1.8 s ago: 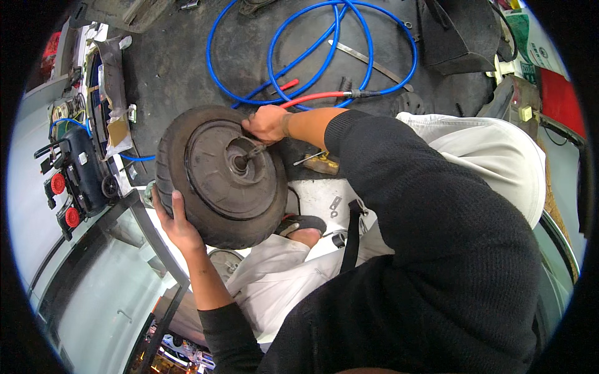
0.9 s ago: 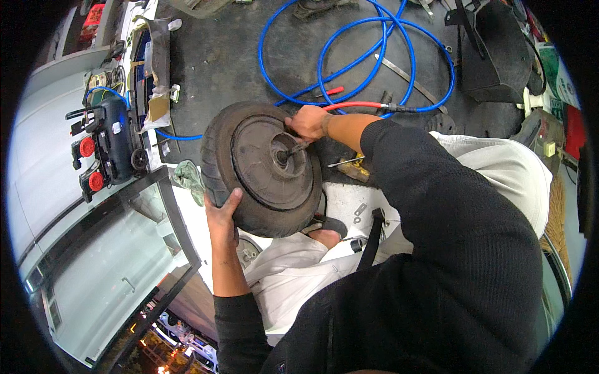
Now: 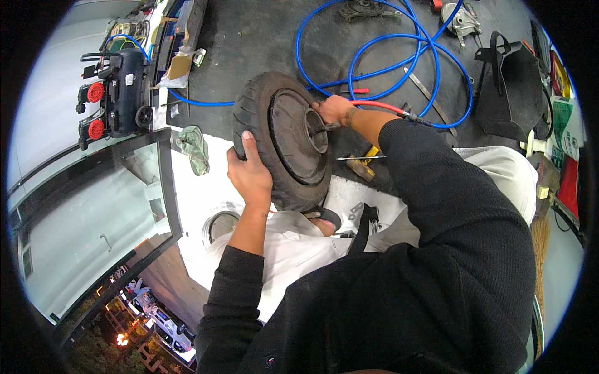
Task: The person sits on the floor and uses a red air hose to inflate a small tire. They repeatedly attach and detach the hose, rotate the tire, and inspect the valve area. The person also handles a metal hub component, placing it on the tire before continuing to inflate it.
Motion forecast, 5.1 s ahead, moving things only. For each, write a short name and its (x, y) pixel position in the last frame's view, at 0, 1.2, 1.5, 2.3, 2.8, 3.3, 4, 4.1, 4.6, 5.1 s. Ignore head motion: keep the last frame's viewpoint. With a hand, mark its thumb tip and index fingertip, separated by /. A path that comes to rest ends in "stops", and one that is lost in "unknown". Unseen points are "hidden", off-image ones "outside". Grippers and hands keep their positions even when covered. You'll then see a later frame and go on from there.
black tire with metal hub motor: (283, 141) (297, 153) (292, 154) (300, 156) (307, 142) (294, 162) (282, 152) stops
red air hose with blue coiled line: (374, 104) (375, 105) (376, 106) (376, 108) (379, 106) (380, 126) (383, 127) (384, 127) (385, 127) (389, 120)
left hand: (248, 131)/(246, 151) (255, 106)/(242, 135) (254, 107)/(239, 131) (278, 107)/(268, 127) (338, 187)/(275, 172) (276, 166)/(248, 156) (243, 132)/(235, 144) (245, 133)/(236, 145) (247, 135)/(237, 146) (236, 123)/(228, 138)
right hand: (322, 118)/(319, 108) (321, 124)/(318, 114) (320, 124)/(318, 114) (322, 124)/(320, 116) (324, 119)/(318, 109) (323, 152)/(326, 140) (327, 150)/(330, 138) (329, 150)/(331, 138) (330, 150)/(333, 140) (329, 141)/(335, 128)

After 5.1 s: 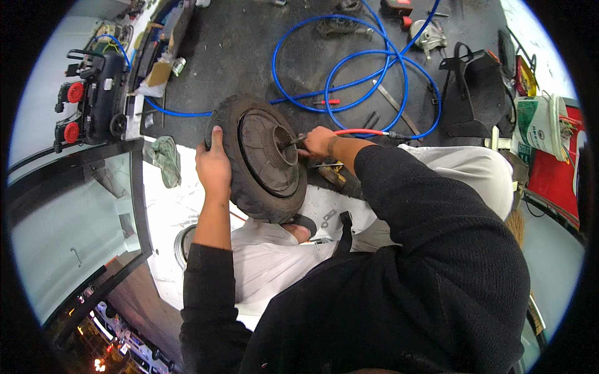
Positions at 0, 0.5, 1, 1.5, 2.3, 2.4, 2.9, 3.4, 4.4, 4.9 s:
black tire with metal hub motor: (256, 158) (261, 162) (298, 152) (307, 146) (271, 142) (263, 151) (283, 148) (285, 154) (250, 156) (272, 144)
left hand: (216, 127)/(205, 144) (244, 165)/(223, 157) (306, 177)/(278, 134) (320, 167)/(290, 132) (231, 110)/(253, 123) (229, 116)/(247, 140) (271, 124)/(261, 127) (278, 195)/(252, 145) (260, 191)/(222, 158) (273, 139)/(246, 111)
right hand: (301, 151)/(306, 139) (332, 96)/(329, 79) (318, 156)/(277, 128) (320, 156)/(286, 127) (296, 142)/(276, 114) (302, 141)/(277, 115) (292, 134)/(288, 105) (309, 98)/(309, 97) (267, 99)/(271, 93) (271, 96)/(269, 90)

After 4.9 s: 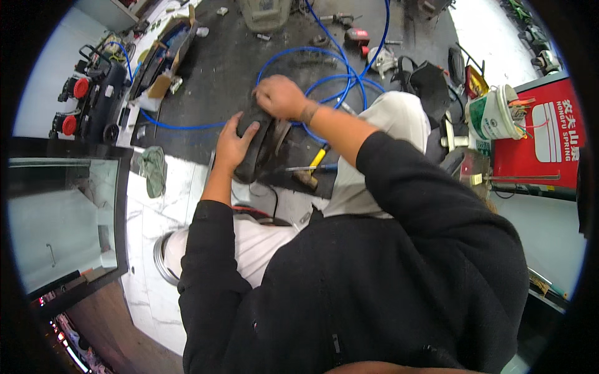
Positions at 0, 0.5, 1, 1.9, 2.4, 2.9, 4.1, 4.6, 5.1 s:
black tire with metal hub motor: (257, 136) (262, 135) (221, 121) (265, 156) (269, 138) (220, 136) (250, 130) (232, 130) (262, 132)
left hand: (260, 126)/(239, 109) (263, 158)/(235, 129) (217, 147)/(195, 89) (264, 182)/(232, 149) (266, 148)/(241, 113) (236, 144)/(212, 98) (243, 144)/(219, 114) (246, 144)/(220, 101) (268, 126)/(242, 95)
right hand: (259, 98)/(257, 96) (252, 119)/(254, 113) (239, 61)/(247, 63) (262, 116)/(269, 112) (251, 114)/(257, 110) (218, 93)/(230, 87) (239, 99)/(241, 94) (239, 96)/(241, 91) (258, 101)/(257, 97)

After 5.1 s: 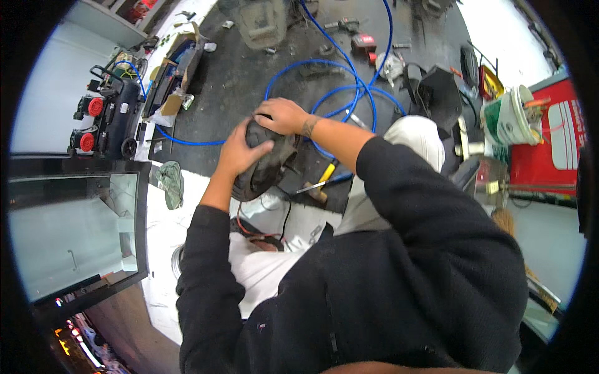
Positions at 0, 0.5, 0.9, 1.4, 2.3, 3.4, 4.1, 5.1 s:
black tire with metal hub motor: (266, 154) (265, 153) (210, 145) (277, 151) (233, 152) (256, 154) (260, 147) (246, 149)
red air hose with blue coiled line: hidden (316, 137) (316, 137) (316, 137) (316, 137) (316, 137) (325, 127) (317, 117)
left hand: (270, 150)/(245, 119) (252, 176)/(229, 145) (193, 199)/(161, 152) (276, 157)/(249, 132) (230, 193)/(192, 156) (255, 152)/(225, 135) (261, 130)/(233, 134) (251, 198)/(220, 175)
right hand: (260, 124)/(260, 119) (261, 107)/(265, 108) (211, 86)/(226, 87) (275, 110)/(277, 112) (217, 96)/(222, 94) (331, 159)/(332, 156) (299, 133)/(296, 122) (282, 128)/(286, 115)

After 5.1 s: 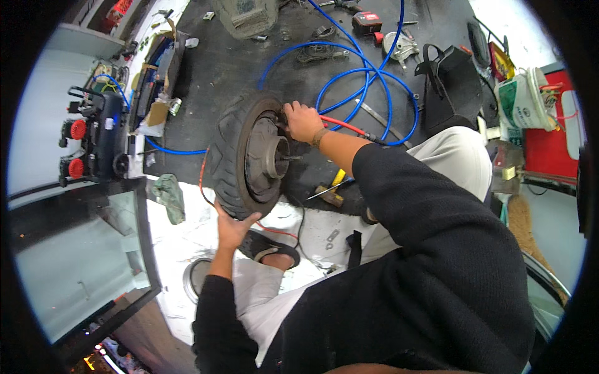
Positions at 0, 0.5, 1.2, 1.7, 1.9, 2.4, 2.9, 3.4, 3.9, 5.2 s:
black tire with metal hub motor: (246, 156) (264, 168) (250, 181) (249, 178) (250, 178) (251, 176) (250, 177) (252, 175) (251, 176) (256, 174)
red air hose with blue coiled line: (341, 123) (354, 124) (341, 140) (342, 144) (340, 144) (339, 142) (337, 140) (338, 137) stops
left hand: (260, 213)/(221, 189) (264, 174)/(228, 159) (216, 188)/(195, 182) (215, 180)/(194, 177) (215, 178)/(195, 175) (217, 176)/(195, 172) (216, 175)/(191, 175) (220, 174)/(193, 172) (221, 172)/(192, 173) (238, 151)/(203, 151)
right hand: (285, 125)/(288, 109) (291, 115)/(297, 109) (283, 166)/(285, 147) (282, 168)/(283, 158) (279, 168)/(284, 157) (278, 169)/(283, 156) (281, 169)/(283, 156) (283, 168)/(285, 155) (283, 168)/(285, 155) (290, 159)/(290, 148)

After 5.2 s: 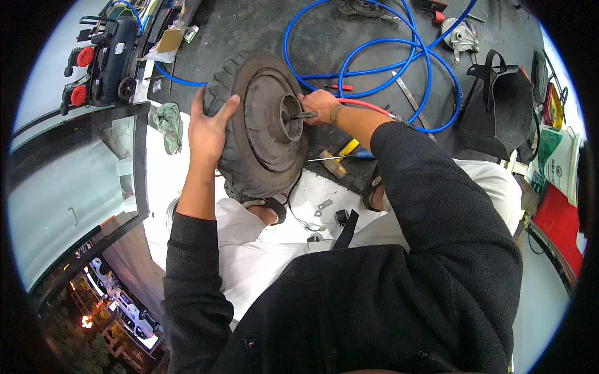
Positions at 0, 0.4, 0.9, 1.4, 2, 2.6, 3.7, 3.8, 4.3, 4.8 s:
black tire with metal hub motor: (256, 126) (256, 125) (258, 125) (254, 129) (268, 130) (271, 140) (260, 133) (260, 135) (251, 131) (252, 141)
red air hose with blue coiled line: (360, 103) (361, 103) (363, 103) (367, 104) (344, 136) stops
left hand: (238, 98)/(203, 90) (239, 97)/(203, 89) (245, 111)/(199, 100) (236, 129)/(198, 115) (261, 128)/(218, 95) (268, 147)/(240, 102) (257, 112)/(208, 91) (258, 114)/(211, 90) (222, 107)/(192, 111) (210, 149)/(209, 156)
right hand: (302, 113)/(306, 100) (303, 116)/(306, 100) (304, 118)/(303, 99) (297, 118)/(301, 101) (292, 98)/(276, 50) (295, 138)/(261, 92) (308, 96)/(320, 96) (311, 108)/(323, 108) (320, 98)/(331, 75) (365, 91)/(373, 64)

